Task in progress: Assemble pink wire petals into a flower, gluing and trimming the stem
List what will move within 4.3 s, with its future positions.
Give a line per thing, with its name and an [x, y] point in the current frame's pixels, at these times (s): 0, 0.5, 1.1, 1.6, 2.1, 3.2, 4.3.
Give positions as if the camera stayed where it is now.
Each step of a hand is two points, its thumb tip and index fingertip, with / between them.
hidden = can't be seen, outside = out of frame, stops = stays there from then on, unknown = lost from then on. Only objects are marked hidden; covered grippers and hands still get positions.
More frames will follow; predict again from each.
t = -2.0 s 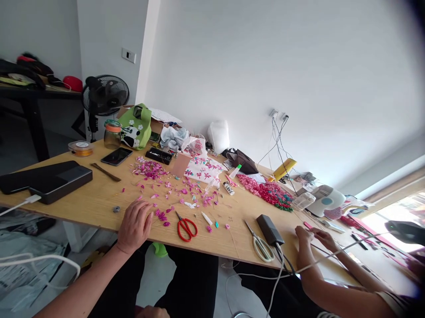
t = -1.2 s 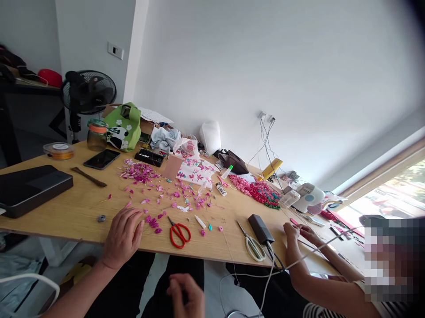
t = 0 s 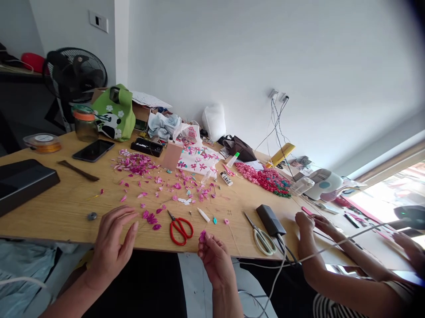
pink wire flower: [203, 237] [172, 260] [168, 267] [166, 254] [168, 257] [165, 262] [158, 269]
left hand: [135, 223]/[139, 215] [174, 260]/[172, 269] [171, 250]/[165, 267] [167, 239]/[164, 258] [171, 245]/[167, 259] [167, 251]/[164, 263] [165, 249]/[158, 263]
right hand: [206, 233]/[204, 237] [173, 261]/[171, 270] [172, 255]/[168, 268] [172, 249]/[168, 259] [173, 250]/[170, 259] [170, 254]/[166, 266] [160, 260]/[158, 272]

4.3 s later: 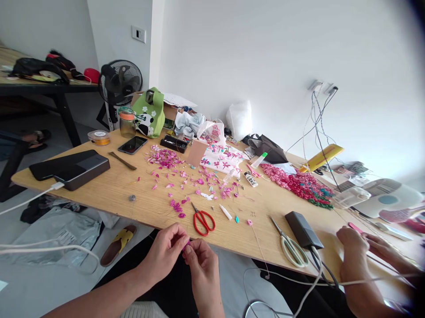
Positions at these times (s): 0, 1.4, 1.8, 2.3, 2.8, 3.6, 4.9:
pink wire flower: [185, 251] [191, 243] [191, 242] [192, 245] [194, 241] [197, 248] [206, 243]
left hand: [192, 234]/[186, 246] [192, 241]/[186, 251] [191, 238]/[185, 250] [194, 239]/[187, 252] [196, 240]/[192, 251] [200, 246]/[197, 256] [205, 245]/[198, 253]
right hand: [188, 243]/[185, 254] [193, 245]/[188, 252] [194, 246]/[188, 254] [196, 246]/[191, 256] [199, 244]/[194, 255] [202, 245]/[198, 254] [205, 243]/[202, 255]

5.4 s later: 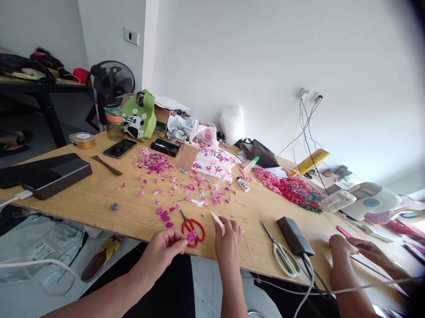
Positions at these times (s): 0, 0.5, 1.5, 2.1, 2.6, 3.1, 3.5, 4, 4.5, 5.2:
pink wire flower: [192, 236] [192, 233] [204, 257] [204, 258] [205, 260] [206, 261] [205, 258] [205, 259] [205, 257] [206, 267]
small white glue tube: [218, 221] [222, 216] [226, 267] [223, 266] [224, 266] [224, 267] [223, 266] [222, 266] [225, 267] [223, 264]
left hand: [189, 239]/[185, 247] [192, 235]/[187, 242] [202, 257]/[195, 264] [203, 259]/[193, 265] [204, 261]/[194, 267] [206, 261]/[195, 266] [205, 260]/[195, 265] [206, 261]/[195, 266] [205, 259]/[197, 265] [208, 265]/[198, 272]
right hand: [219, 224]/[217, 222] [224, 221]/[223, 221] [229, 268]/[224, 266] [226, 265]/[220, 268] [226, 266]/[221, 270] [226, 267]/[221, 269] [224, 266]/[220, 269] [224, 267]/[220, 268] [226, 267]/[222, 269] [231, 263]/[222, 260]

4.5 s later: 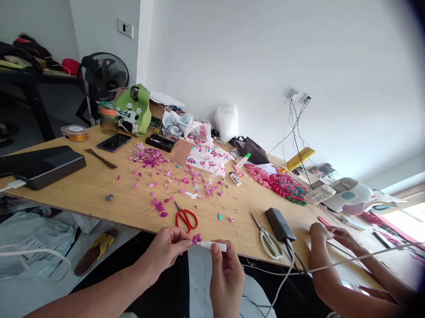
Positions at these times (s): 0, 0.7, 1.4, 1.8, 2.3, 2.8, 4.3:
small white glue tube: [214, 246] [212, 243] [209, 241] [207, 240] [207, 244] stops
right hand: [215, 245]/[212, 249] [220, 243]/[212, 240] [216, 240]/[209, 240] [215, 239]/[208, 243] [208, 245]/[204, 247] stops

